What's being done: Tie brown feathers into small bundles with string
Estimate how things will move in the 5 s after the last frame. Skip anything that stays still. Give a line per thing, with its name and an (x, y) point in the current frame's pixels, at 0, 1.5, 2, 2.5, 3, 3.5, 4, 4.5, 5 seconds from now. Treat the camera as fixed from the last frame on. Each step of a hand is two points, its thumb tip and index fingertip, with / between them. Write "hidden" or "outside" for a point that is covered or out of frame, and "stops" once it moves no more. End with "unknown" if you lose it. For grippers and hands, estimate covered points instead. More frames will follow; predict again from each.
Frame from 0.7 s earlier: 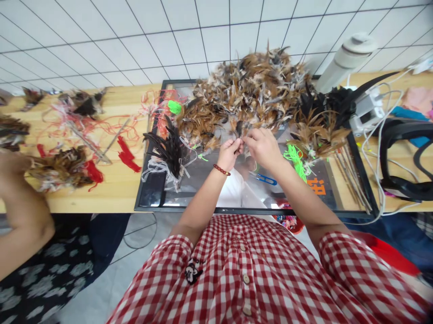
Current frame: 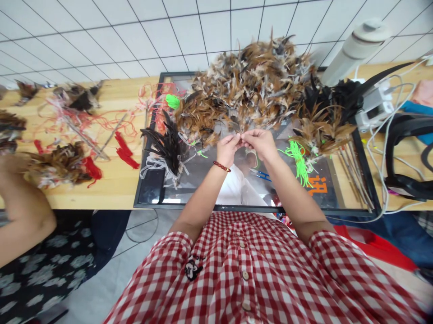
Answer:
blue thread snips: (262, 176) (262, 176) (262, 176) (262, 176) (262, 176) (267, 178) (260, 145) (260, 145) (250, 161)
small brown feather bundle: (240, 122) (252, 128) (238, 126) (234, 125) (239, 126) (230, 124) (237, 125) stops
left hand: (243, 132)/(241, 137) (253, 142)/(254, 146) (242, 132)/(243, 135) (237, 133)/(239, 134) (247, 135)/(244, 139) (238, 130)/(234, 134) (243, 134)/(239, 136) (244, 134)/(241, 137) (237, 130)/(238, 133)
right hand: (239, 135)/(241, 137) (243, 137)/(252, 141) (241, 143)/(243, 144) (252, 132)/(252, 136) (246, 142)/(245, 145) (266, 179)/(266, 178) (256, 145)/(255, 145) (258, 145)/(254, 144) (253, 164)/(250, 161)

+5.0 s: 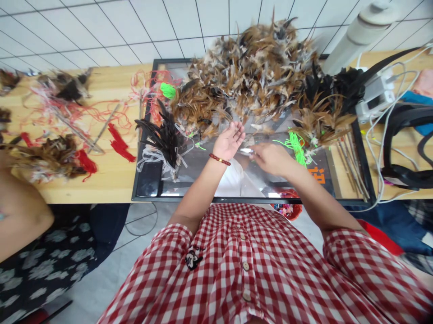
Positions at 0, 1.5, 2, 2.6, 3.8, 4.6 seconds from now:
blue thread snips: (249, 152) hidden hidden (257, 170) stops
small brown feather bundle: (234, 113) (232, 115) (229, 114) (251, 124) (240, 119) (233, 116)
left hand: (235, 121)/(236, 124) (238, 121)/(238, 122) (233, 120)/(235, 121) (257, 137)/(253, 142) (244, 126)/(246, 130) (240, 122)/(241, 127)
right hand: (252, 156)/(249, 153) (254, 133)/(250, 140) (255, 148)/(250, 148) (251, 142)/(253, 143) (241, 134)/(246, 129) (252, 135)/(248, 136)

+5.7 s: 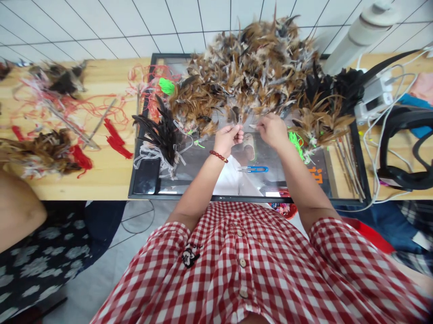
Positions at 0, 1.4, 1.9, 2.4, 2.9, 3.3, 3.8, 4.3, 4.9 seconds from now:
small brown feather bundle: (234, 115) (222, 112) (239, 113) (239, 114) (234, 112) (235, 111) (240, 116) (236, 113) (239, 116)
single brown feather: hidden (253, 112) (249, 119) (249, 120) (249, 118) (248, 119) (246, 120) hidden hidden
left hand: (241, 124)/(242, 128) (232, 117)/(233, 121) (245, 126)/(243, 130) (246, 125)/(243, 130) (240, 123)/(239, 126) (239, 122)/(239, 125) (246, 127)/(245, 131) (237, 125)/(239, 128) (244, 129)/(245, 132)
right hand: (259, 126)/(257, 127) (254, 104)/(254, 110) (253, 108)/(252, 112) (253, 110)/(254, 115) (256, 109)/(255, 115) (253, 113)/(252, 116) (249, 116)/(248, 119) (241, 124)/(243, 124) (243, 121)/(246, 126)

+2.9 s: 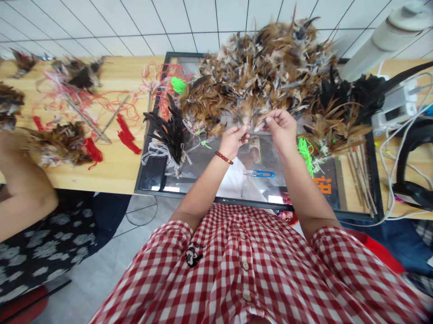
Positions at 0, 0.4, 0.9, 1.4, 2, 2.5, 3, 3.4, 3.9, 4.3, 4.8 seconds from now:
small brown feather bundle: (244, 114) (244, 113) (250, 119) (246, 116) (249, 119) (260, 122) (245, 118) (228, 116) (229, 109) (226, 107) (229, 111)
left hand: (248, 125)/(248, 128) (248, 125)/(248, 128) (254, 130)/(253, 134) (246, 127)/(247, 130) (252, 131)/(254, 135) (261, 139)/(262, 143) (250, 127)/(250, 131) (239, 120)/(240, 124) (234, 116)/(238, 118) (234, 116)/(236, 120) (240, 116)/(240, 123)
right hand: (267, 113)/(265, 118) (264, 117)/(262, 120) (259, 119)/(257, 122) (250, 127)/(252, 127) (252, 124)/(255, 129) (249, 131)/(256, 138) (244, 134)/(248, 116) (260, 117)/(254, 116) (262, 121)/(252, 119) (253, 117)/(250, 118) (254, 119)/(252, 121)

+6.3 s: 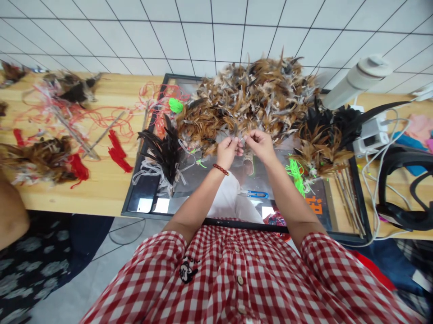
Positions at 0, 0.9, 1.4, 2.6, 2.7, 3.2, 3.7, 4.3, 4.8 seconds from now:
small brown feather bundle: (231, 130) (229, 127) (227, 126) (238, 129) (238, 129) (250, 132) (238, 131) (227, 128) (237, 130)
left hand: (240, 134)/(239, 142) (235, 133)/(236, 139) (233, 131)/(235, 137) (244, 141)/(243, 149) (245, 141)/(242, 149) (254, 146)/(251, 153) (246, 139)/(245, 143) (234, 134)/(236, 138) (244, 136)/(244, 143)
right hand: (242, 136)/(248, 143) (250, 140)/(248, 140) (254, 134)/(249, 133) (246, 137)/(239, 135) (249, 134)/(243, 131) (246, 144)/(251, 148) (240, 148)/(242, 127) (253, 143)/(253, 144) (243, 133)/(248, 136)

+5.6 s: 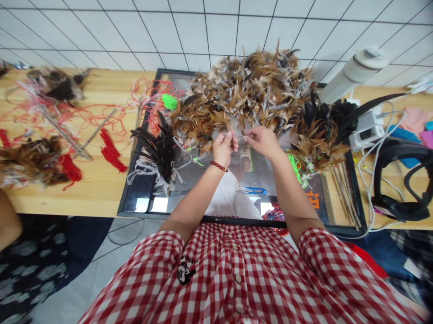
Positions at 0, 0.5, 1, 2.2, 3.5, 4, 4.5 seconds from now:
small brown feather bundle: (224, 123) (223, 124) (226, 124) (237, 127) (234, 127) (214, 122) (216, 123)
left hand: (233, 128)/(233, 133) (232, 129)/(234, 134) (236, 130)/(235, 135) (246, 134)/(242, 141) (241, 133)/(240, 138) (222, 122)/(226, 128) (225, 124)/(228, 130)
right hand: (248, 140)/(246, 136) (251, 134)/(247, 134) (254, 136)/(248, 130) (240, 129)/(241, 133) (233, 142)/(237, 120) (244, 137)/(243, 134) (245, 135)/(250, 132)

